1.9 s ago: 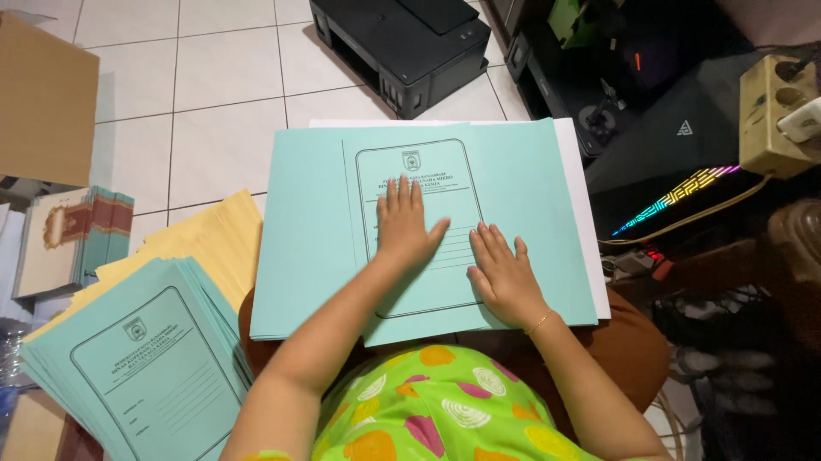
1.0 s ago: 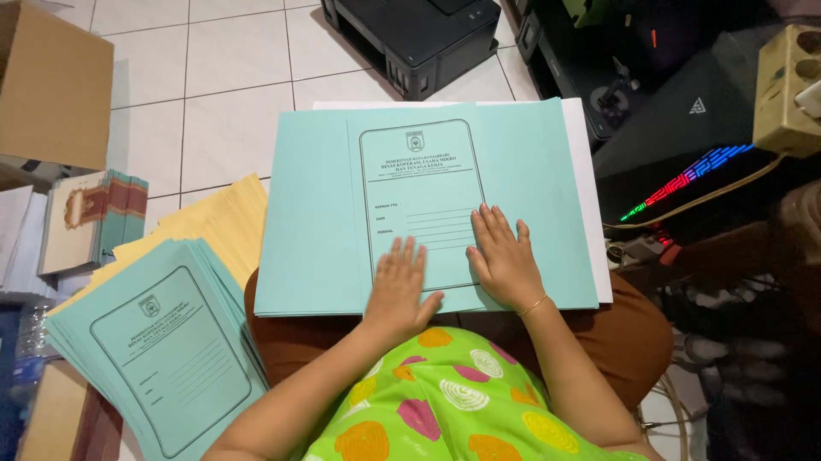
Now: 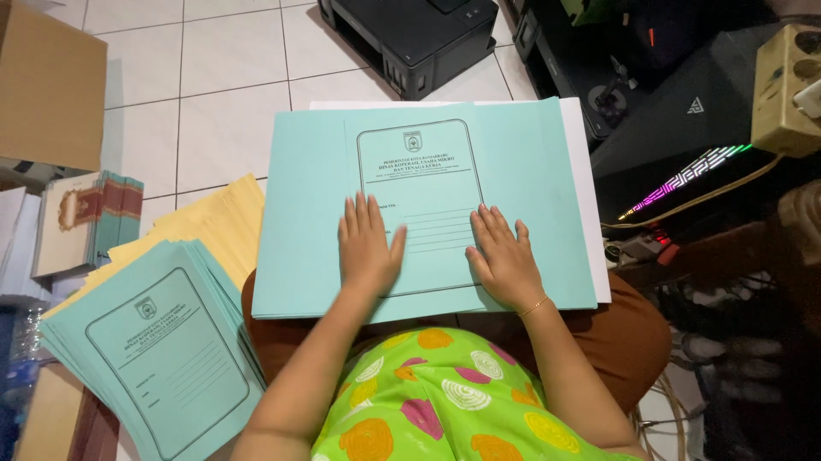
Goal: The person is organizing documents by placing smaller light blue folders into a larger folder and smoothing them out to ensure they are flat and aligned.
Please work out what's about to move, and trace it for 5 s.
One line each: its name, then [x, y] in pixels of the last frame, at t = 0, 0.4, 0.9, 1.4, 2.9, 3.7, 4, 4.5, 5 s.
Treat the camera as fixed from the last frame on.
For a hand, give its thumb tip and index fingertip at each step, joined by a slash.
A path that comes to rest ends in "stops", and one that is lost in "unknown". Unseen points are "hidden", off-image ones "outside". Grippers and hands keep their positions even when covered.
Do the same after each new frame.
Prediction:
light blue printed paper folder: [416, 211] [416, 211] [416, 211] [416, 211] [161, 364] [171, 350] stops
left hand: [403, 227]/[371, 201] [456, 255]/[456, 219] [393, 155]/[363, 135] [379, 269]/[356, 253] [179, 424]/[143, 436] [448, 255]/[416, 209] [440, 256]/[410, 213] [439, 254]/[407, 214] [447, 189]/[410, 156]
right hand: [466, 248]/[471, 215] [467, 245]/[471, 212] [466, 248]/[470, 215] [512, 242]/[522, 221] [227, 379]/[240, 358] [533, 266]/[557, 237] [505, 231]/[540, 206] [493, 147]/[523, 128] [520, 272]/[567, 242]

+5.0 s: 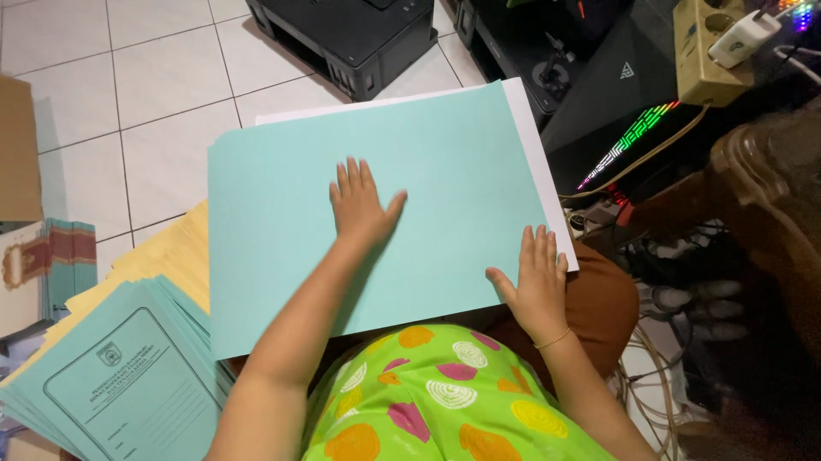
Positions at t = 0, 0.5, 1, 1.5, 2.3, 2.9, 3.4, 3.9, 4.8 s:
light blue printed paper folder: [372, 220] [376, 220] [357, 227] [362, 226] [351, 230] [330, 238] [341, 233] [387, 221] [390, 225]
left hand: [404, 194]/[363, 166] [398, 211]/[359, 183] [398, 281]/[359, 247] [399, 283]/[361, 248] [381, 153]/[343, 134] [213, 308]/[198, 312] [319, 251]/[323, 212] [440, 266]/[426, 225] [382, 234]/[351, 207]
right hand: [488, 267]/[529, 229] [490, 267]/[524, 227] [475, 273]/[504, 226] [428, 115]/[456, 96] [466, 270]/[495, 232] [440, 257]/[467, 220] [448, 250]/[459, 211] [518, 192]/[481, 189] [414, 179]/[423, 152]

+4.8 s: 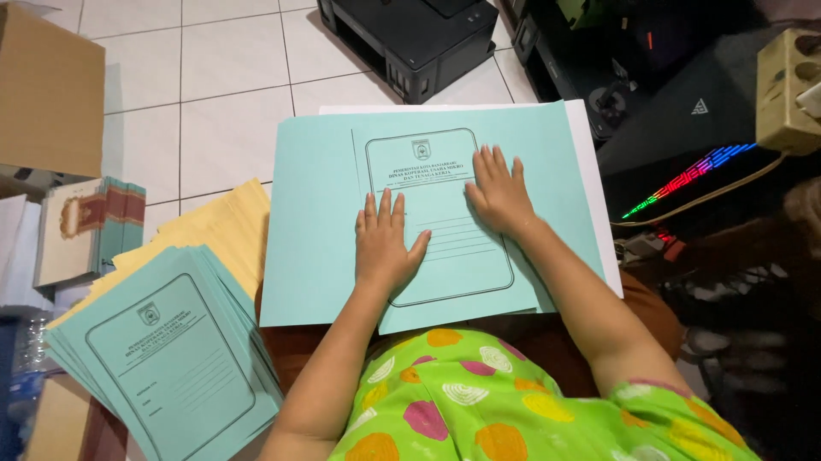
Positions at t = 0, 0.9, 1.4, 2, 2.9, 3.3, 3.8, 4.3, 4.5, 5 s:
left hand: [429, 231]/[400, 199] [400, 228]/[397, 203] [403, 227]/[400, 201] [401, 225]/[398, 200] [447, 159]/[421, 126] [421, 219]/[382, 190] [475, 263]/[469, 227] [412, 151]/[382, 130] [409, 196]/[378, 172] [464, 303]/[472, 259]
right hand: [465, 181]/[475, 155] [422, 148]/[420, 123] [488, 236]/[490, 206] [408, 195]/[401, 168] [484, 258]/[491, 224] [484, 258]/[492, 226] [483, 256]/[491, 223] [483, 258]/[491, 226] stops

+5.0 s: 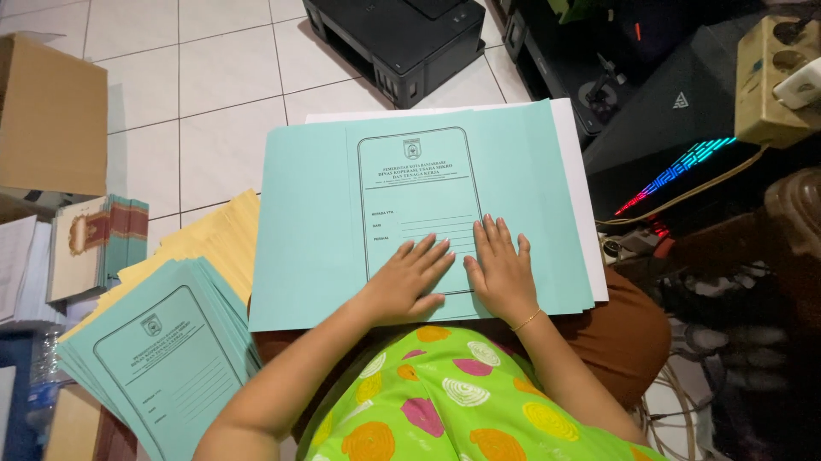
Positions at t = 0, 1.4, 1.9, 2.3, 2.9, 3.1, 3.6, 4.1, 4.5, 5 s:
light blue printed paper folder: [419, 218] [419, 218] [419, 212] [330, 213] [159, 375] [171, 373] [174, 362] stops
light blue printed paper folder: [418, 215] [418, 215] [418, 215] [418, 215] [418, 215] [418, 215] [405, 208] [397, 218] [390, 225] [390, 224]
left hand: [445, 297]/[453, 254] [434, 191]/[426, 151] [408, 259]/[377, 228] [292, 302]/[238, 284] [119, 457]/[96, 450] [141, 453]/[125, 454] [295, 282]/[258, 254] [423, 246]/[386, 203] [416, 247]/[381, 208] [415, 245]/[380, 207]
right hand: [467, 256]/[475, 224] [465, 257]/[472, 226] [463, 254]/[473, 224] [382, 267]/[387, 229] [239, 385]/[227, 386] [247, 408]/[216, 394] [401, 274]/[392, 243] [502, 260]/[529, 226] [471, 178]/[501, 154] [476, 191]/[507, 162]

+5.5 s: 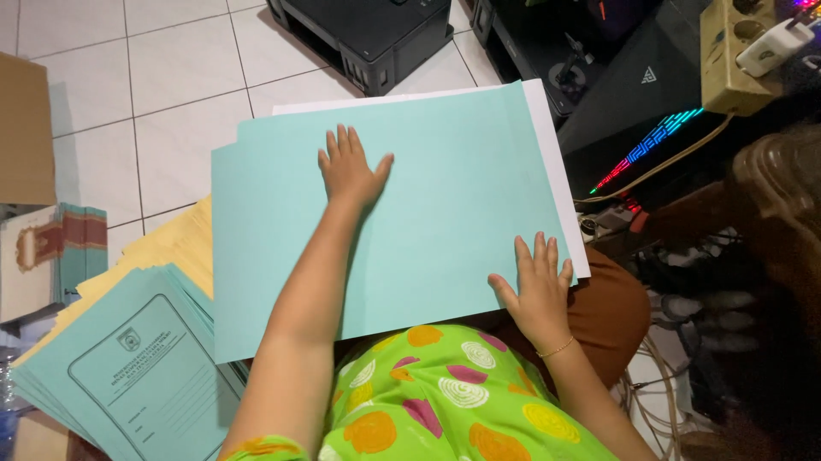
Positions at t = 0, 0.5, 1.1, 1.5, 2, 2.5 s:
light blue printed paper folder: [375, 228] [374, 226] [359, 230] [359, 231] [353, 229] [350, 228]
left hand: [391, 157]/[351, 132] [403, 273]/[366, 237] [399, 286]/[364, 248] [399, 288]/[364, 250] [391, 163]/[352, 138] [334, 282]/[287, 261]
right hand: [490, 275]/[519, 239] [488, 273]/[522, 228] [439, 197]/[462, 165] [431, 157]/[454, 129] [476, 305]/[487, 255] [464, 322]/[484, 255]

